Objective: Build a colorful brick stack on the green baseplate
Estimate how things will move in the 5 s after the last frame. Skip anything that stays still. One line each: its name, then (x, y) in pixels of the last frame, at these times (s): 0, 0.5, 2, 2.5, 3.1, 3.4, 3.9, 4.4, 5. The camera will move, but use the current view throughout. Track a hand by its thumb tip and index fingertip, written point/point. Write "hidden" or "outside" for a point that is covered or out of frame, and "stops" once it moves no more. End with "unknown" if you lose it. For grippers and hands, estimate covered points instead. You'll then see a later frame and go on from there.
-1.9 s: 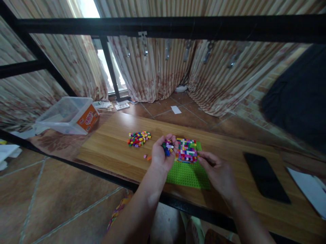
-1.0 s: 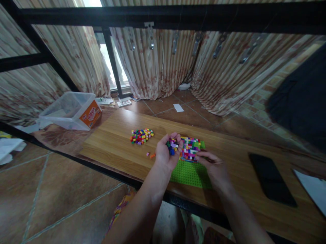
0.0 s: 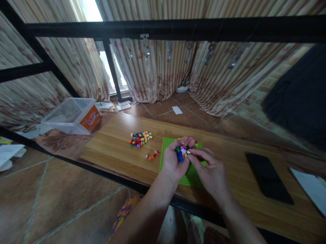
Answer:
handful of colorful bricks: (182, 152) (184, 153) (172, 150) (176, 150) (184, 153) (185, 155) (173, 148) stops
small white brick: (188, 152) (192, 151) (197, 154) hidden hidden hidden hidden hidden hidden
small dark brown brick: hidden hidden hidden hidden hidden (192, 151) (207, 152) (200, 156) (197, 159)
small yellow brick: hidden hidden hidden hidden (188, 145) (189, 146) (176, 141) (174, 141) (173, 140)
left hand: (180, 139)/(185, 139) (183, 141)/(187, 140) (170, 139)/(174, 138) (173, 139)/(178, 138) (181, 140)/(189, 139) (182, 140)/(191, 139) (169, 137)/(175, 134) (167, 136)/(173, 133) (166, 137)/(173, 134)
right hand: (190, 156)/(187, 153) (194, 153)/(191, 154) (198, 154)/(199, 155) (194, 153)/(197, 156) (201, 151)/(197, 150) (194, 154)/(190, 150) (208, 153)/(209, 151) (200, 158)/(200, 156) (194, 159)/(197, 160)

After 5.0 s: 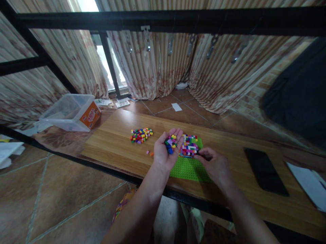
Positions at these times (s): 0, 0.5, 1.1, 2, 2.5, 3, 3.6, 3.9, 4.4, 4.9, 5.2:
handful of colorful bricks: (171, 144) (171, 144) (179, 148) (181, 151) (170, 146) (170, 145) (173, 147) (180, 149) (185, 154) (186, 154) (183, 152)
small yellow brick: (174, 136) (174, 137) (184, 141) (205, 141) (194, 153) hidden hidden hidden hidden hidden hidden
left hand: (167, 132)/(173, 130) (167, 133)/(173, 130) (175, 135)/(184, 134) (179, 137)/(189, 136) (169, 136)/(173, 133) (167, 135)/(171, 133) (170, 135)/(177, 133) (175, 136)/(186, 135) (182, 138)/(193, 138) (192, 141)/(190, 152) (195, 143)/(189, 154)
right hand: (194, 154)/(197, 156) (198, 147)/(198, 151) (195, 148)/(196, 152) (206, 143)/(204, 143) (196, 153)/(191, 155) (195, 154)/(191, 155) (196, 157)/(192, 154) (199, 151)/(194, 145) (193, 150)/(191, 148) (196, 150)/(192, 149) (194, 151)/(188, 149)

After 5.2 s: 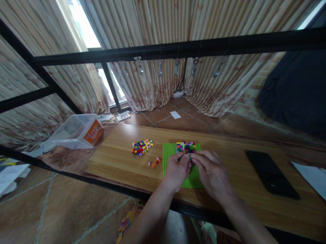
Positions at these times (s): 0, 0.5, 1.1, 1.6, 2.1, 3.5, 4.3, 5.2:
handful of colorful bricks: (183, 161) (185, 164) hidden hidden hidden hidden hidden (173, 160)
small magenta brick: hidden (189, 156) (201, 154) (190, 159) (190, 159) hidden hidden hidden
left hand: (193, 152)/(189, 163) (192, 153)/(189, 162) (179, 146)/(177, 154) (176, 145)/(175, 152) (176, 146)/(175, 153) (191, 152)/(188, 162) (176, 146)/(177, 154) (172, 147)/(179, 151)
right hand: (194, 159)/(188, 158) (192, 160)/(188, 159) (202, 157)/(197, 155) (191, 159)/(189, 159) (190, 160)/(192, 158) (187, 161)/(186, 156) (191, 160)/(189, 159) (194, 159)/(191, 156)

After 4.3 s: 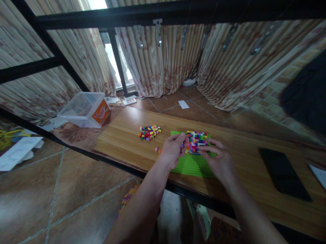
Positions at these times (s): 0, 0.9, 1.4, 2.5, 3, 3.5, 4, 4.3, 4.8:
handful of colorful bricks: hidden (182, 147) (184, 144) (173, 140) stops
small blue brick: hidden hidden (189, 146) (206, 146) (194, 147) (196, 148) (195, 147) hidden hidden
left hand: (187, 133)/(188, 141) (182, 135)/(190, 139) (182, 132)/(188, 131) (171, 130)/(175, 129) (172, 130)/(175, 129) (172, 130)/(175, 130) (170, 130)/(173, 130) stops
right hand: (200, 149)/(198, 149) (205, 148)/(201, 146) (197, 152)/(193, 147) (206, 147)/(206, 146) (197, 149)/(195, 146) (197, 149)/(196, 147) (197, 150)/(191, 148) (199, 148)/(195, 147) (198, 150)/(194, 150)

